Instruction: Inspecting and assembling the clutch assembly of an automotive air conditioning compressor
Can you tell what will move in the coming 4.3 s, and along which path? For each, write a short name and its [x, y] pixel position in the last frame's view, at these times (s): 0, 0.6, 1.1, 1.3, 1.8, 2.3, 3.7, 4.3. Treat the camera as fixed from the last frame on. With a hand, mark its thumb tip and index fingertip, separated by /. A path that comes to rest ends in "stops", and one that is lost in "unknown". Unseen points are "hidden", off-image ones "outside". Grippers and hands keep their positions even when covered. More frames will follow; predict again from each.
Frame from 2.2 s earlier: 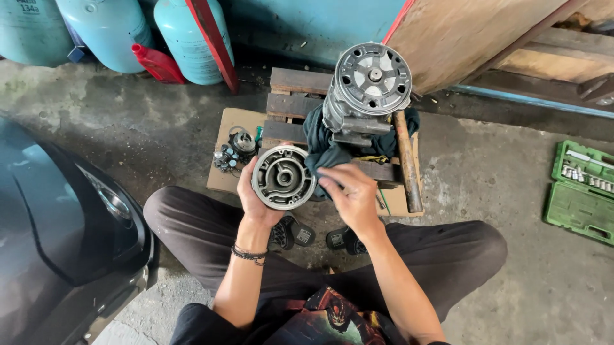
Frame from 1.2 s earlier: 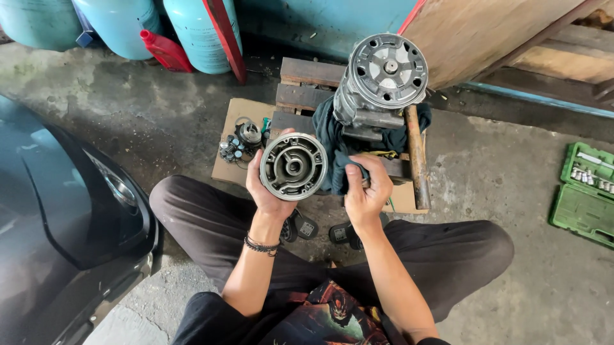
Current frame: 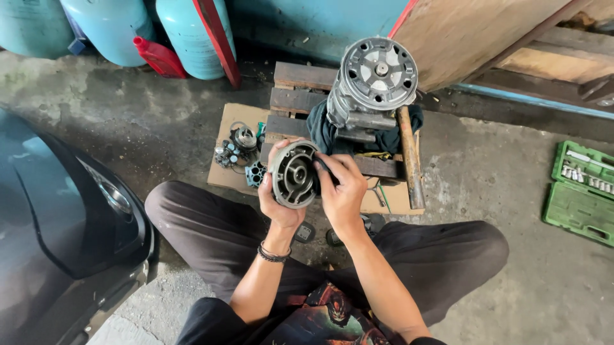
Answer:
round metal compressor end cover: [296, 174] [301, 180] [304, 184] [303, 192] [299, 178] [295, 165] [307, 185] [271, 156]
dark green cloth rag: [324, 140] [321, 136] [320, 132] [321, 136] [324, 145] [330, 152] [321, 136] [325, 148]
left hand: [263, 175]/[283, 141] [270, 177]/[293, 147] [279, 177]/[300, 149] [284, 174]/[304, 147] [267, 173]/[288, 144] [258, 165]/[278, 132] [279, 173]/[304, 149] [245, 161]/[266, 127]
right hand: [317, 163]/[316, 153] [317, 153]/[317, 149] [311, 155]/[312, 151] [299, 169]/[297, 165] [322, 165]/[317, 160] [318, 189]/[314, 186] [316, 152]/[317, 147] [332, 172]/[331, 158]

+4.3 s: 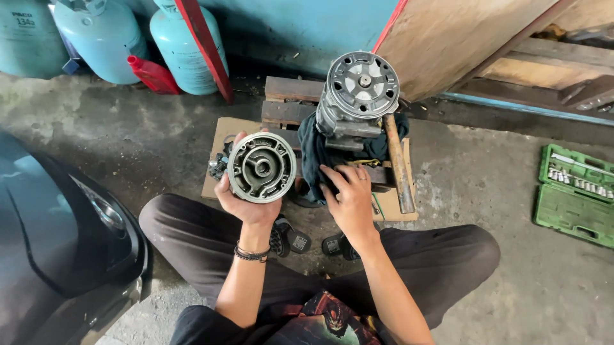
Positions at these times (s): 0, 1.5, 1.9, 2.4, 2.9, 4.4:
round metal compressor end cover: [262, 168] [300, 155] [325, 148] [343, 156] [337, 171] [330, 173]
dark green cloth rag: [315, 158] [306, 132] [306, 132] [306, 132] [306, 132] [294, 156]
left hand: [236, 173]/[256, 139] [243, 151]/[281, 123] [274, 152]/[296, 120] [301, 167]/[293, 155] [322, 183]/[310, 138] [274, 148]/[281, 148]
right hand: [322, 181]/[320, 167] [314, 202]/[344, 148] [332, 191]/[365, 133] [356, 182]/[385, 134] [351, 197]/[368, 145] [313, 205]/[343, 139]

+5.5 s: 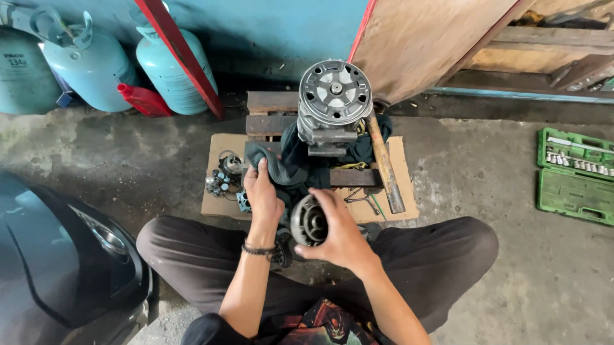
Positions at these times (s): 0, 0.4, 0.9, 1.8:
round metal compressor end cover: [310, 222] [360, 213] [366, 201] [346, 180]
dark green cloth rag: [288, 165] [302, 168] stops
left hand: [260, 159]/[265, 153] [268, 169]/[253, 147] [291, 181]/[267, 158] [326, 197]/[317, 159]
right hand: [298, 253]/[310, 187] [369, 240]/[351, 170] [370, 241]/[377, 157] [326, 217]/[379, 147]

